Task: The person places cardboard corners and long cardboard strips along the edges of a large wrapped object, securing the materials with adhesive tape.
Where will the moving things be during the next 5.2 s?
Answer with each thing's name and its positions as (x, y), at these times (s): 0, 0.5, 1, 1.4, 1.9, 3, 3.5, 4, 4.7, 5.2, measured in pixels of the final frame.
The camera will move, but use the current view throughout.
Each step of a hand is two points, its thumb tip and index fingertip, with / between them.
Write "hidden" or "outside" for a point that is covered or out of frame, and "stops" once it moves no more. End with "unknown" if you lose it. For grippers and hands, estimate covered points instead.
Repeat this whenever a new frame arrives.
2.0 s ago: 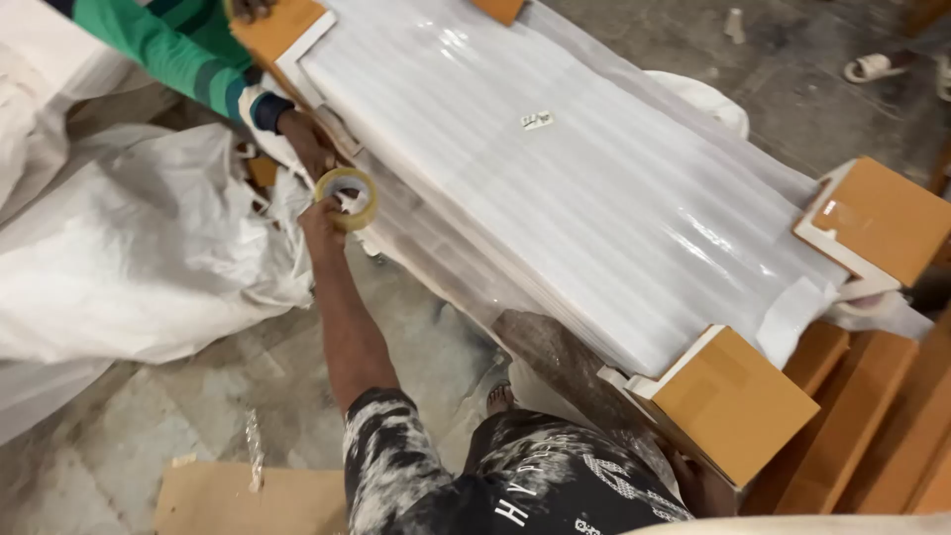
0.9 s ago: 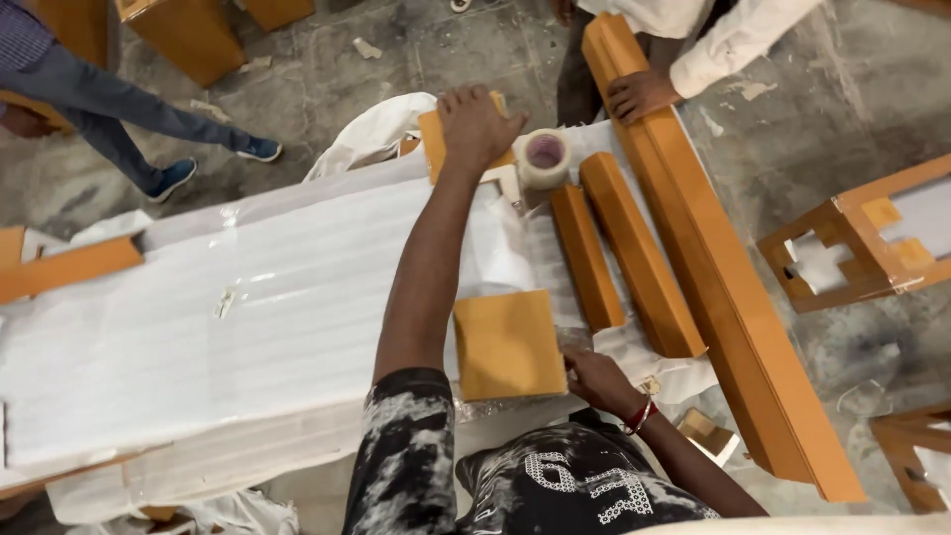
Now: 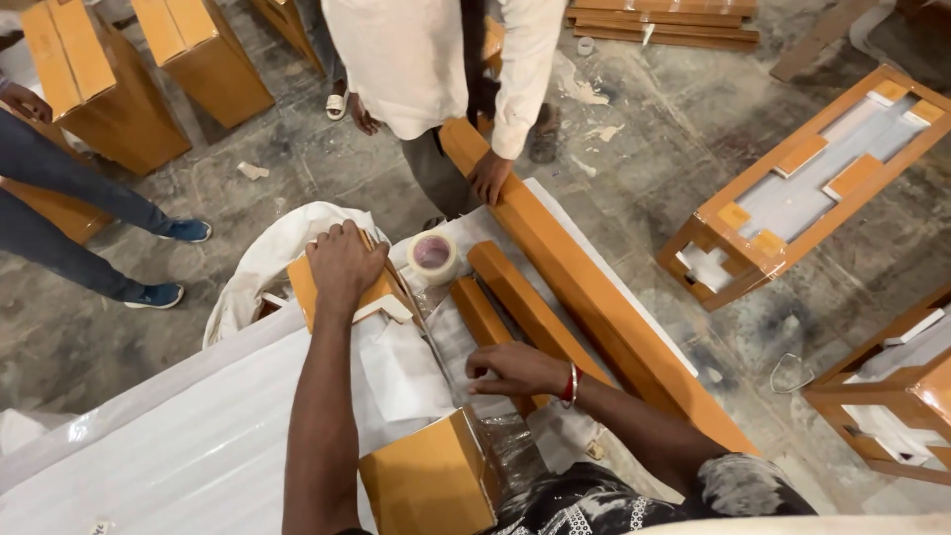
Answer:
left hand: (382, 248)/(353, 238) (373, 248)/(350, 239) (371, 260)/(343, 245) (364, 248)/(336, 233) (361, 249)/(341, 239) (371, 235)/(353, 229) (374, 233)/(356, 226) (368, 246)/(348, 238) (366, 258)/(339, 245) (367, 259)/(339, 247)
right hand: (469, 395)/(480, 381) (464, 367)/(457, 358) (456, 200)/(435, 183) (384, 249)/(368, 252) (387, 240)/(374, 238) (435, 338)/(412, 330) unknown

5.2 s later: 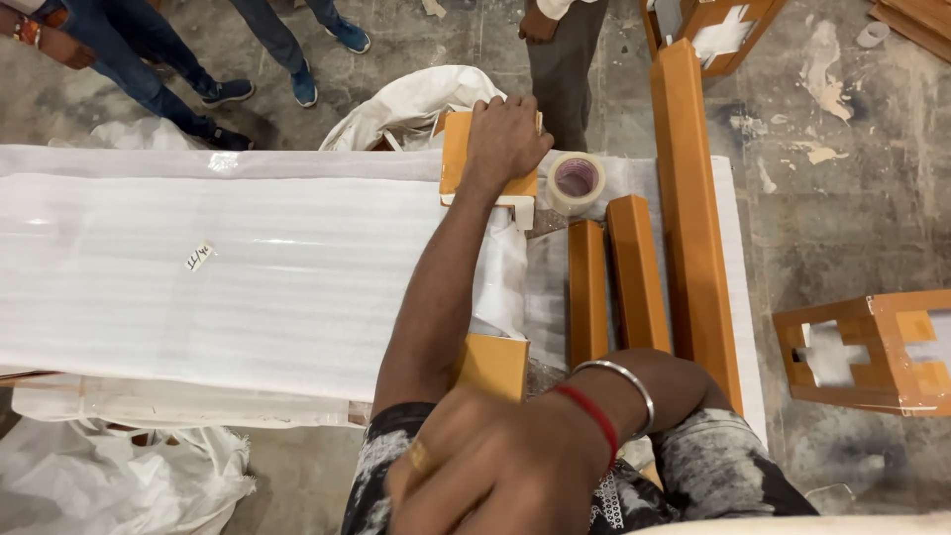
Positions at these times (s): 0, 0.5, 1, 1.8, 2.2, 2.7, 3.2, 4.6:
left hand: (547, 140)/(527, 113) (560, 126)/(550, 106) (571, 115)/(563, 104) (573, 116)/(563, 105) (567, 119)/(557, 105) (560, 129)/(554, 107) (550, 132)/(545, 112) (562, 121)/(551, 101)
right hand: outside/(479, 515) (563, 97)/(574, 73) (558, 113)/(542, 102) (562, 114)/(551, 101) (559, 114)/(544, 98) (557, 117)/(543, 98) (544, 125)/(542, 103) (560, 108)/(551, 90)

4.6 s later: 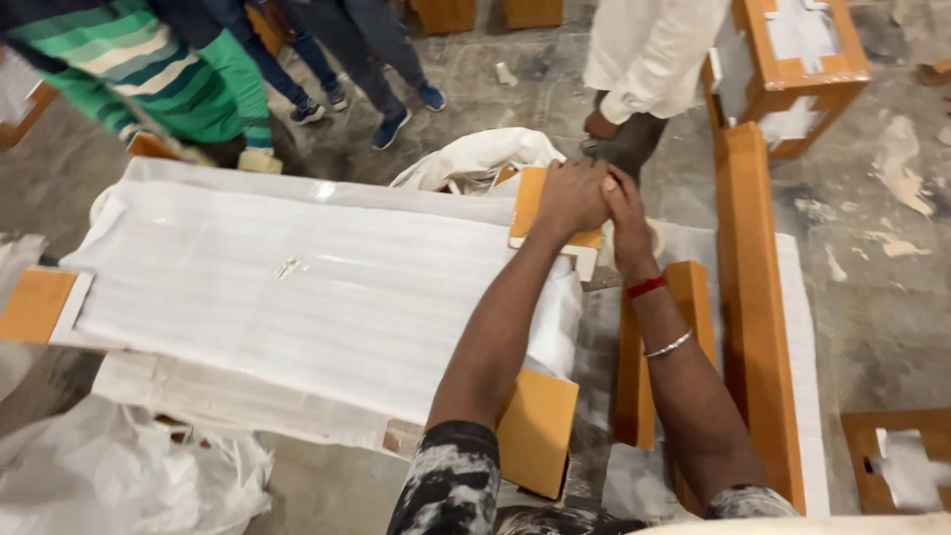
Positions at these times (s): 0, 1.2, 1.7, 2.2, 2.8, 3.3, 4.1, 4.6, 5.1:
left hand: (609, 193)/(600, 175) (611, 172)/(601, 158) (615, 164)/(604, 154) stops
right hand: (609, 182)/(601, 166) (606, 165)/(593, 149) (601, 164)/(589, 146) (606, 161)/(597, 144) (602, 161)/(590, 143) (603, 161)/(592, 145) (600, 162)/(591, 144) (604, 162)/(594, 145) (608, 161)/(596, 145)

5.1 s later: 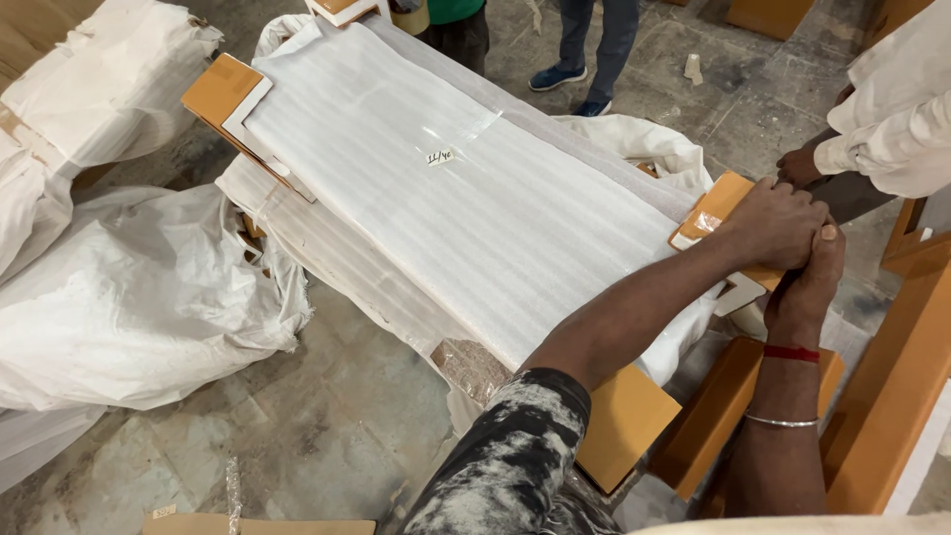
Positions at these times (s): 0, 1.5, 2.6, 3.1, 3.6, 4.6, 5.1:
yellowish clear tape roll: hidden (693, 167) (772, 285) (725, 348) (702, 351) (691, 401) (594, 498)
left hand: (816, 236)/(804, 220) (801, 240)/(800, 224) (751, 265)/(744, 237) (750, 257)/(744, 227) (785, 322)/(799, 282) (564, 489)/(610, 500) (597, 456)/(649, 467)
right hand: (832, 232)/(817, 208) (828, 233)/(807, 208) (809, 256)/(812, 267) (767, 320)/(761, 317) (756, 331)/(735, 325) (741, 402)/(726, 397) (640, 508)/(626, 493)

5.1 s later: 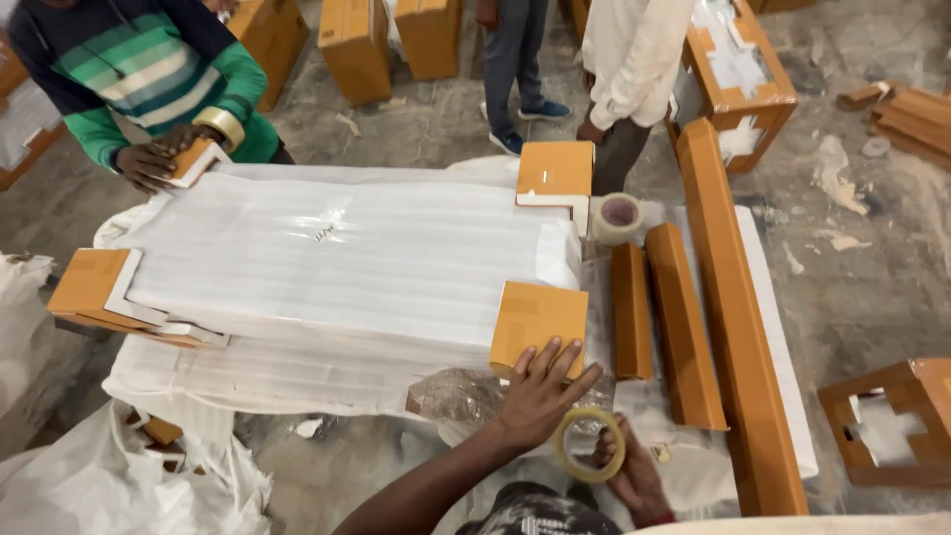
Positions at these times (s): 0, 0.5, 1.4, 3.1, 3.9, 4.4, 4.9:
yellowish clear tape roll: (590, 444) (549, 446) (538, 476) (576, 314) (580, 323) (568, 316) (559, 315)
left hand: (564, 396)/(597, 372) (606, 463)/(606, 447) (562, 435)/(562, 432) (551, 449)/(556, 439) (330, 274)/(332, 255) (339, 272)/(335, 244) (343, 267)/(334, 243)
right hand: (625, 426)/(609, 423) (593, 450)/(576, 431) (552, 450)/(538, 444) (623, 274)/(597, 291) (621, 283)/(593, 288) (612, 280)/(581, 284) (600, 282)/(572, 287)

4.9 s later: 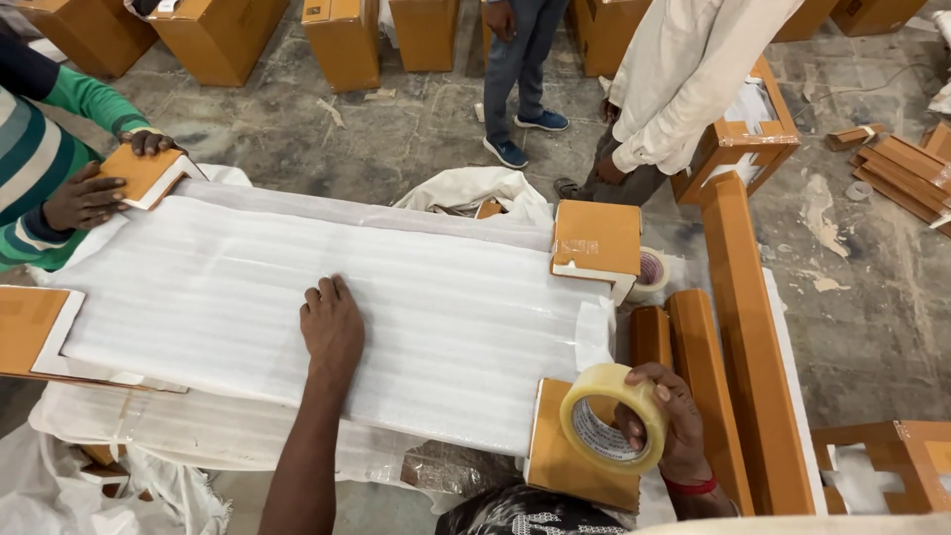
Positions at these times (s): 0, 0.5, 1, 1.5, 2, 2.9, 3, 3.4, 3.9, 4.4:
yellowish clear tape roll: (612, 418) (611, 423) (612, 422) (605, 393) (643, 388) (598, 501) (569, 503) (485, 534) (489, 530) (472, 520)
long brown cardboard edge strip: (752, 357) (752, 357) (752, 357) (752, 357) (752, 357) (752, 357) (752, 357) (724, 353) (749, 333) (588, 244)
left hand: (340, 306)/(331, 277) (339, 307)/(327, 282) (343, 319)/(330, 289) (567, 382)/(563, 341) (649, 407)/(633, 396) (730, 501)/(733, 462) (686, 469)/(680, 436) (594, 463)/(581, 420) (594, 450)/(582, 417) (591, 469)/(587, 439)
right hand: (664, 386)/(629, 384) (663, 388)/(626, 385) (665, 389)/(630, 387) (649, 391)/(621, 388) (631, 438)/(669, 366) (706, 503)/(686, 388) (706, 409)/(728, 376) (717, 452)/(763, 455) (750, 457)/(787, 449) (703, 404)/(719, 346)

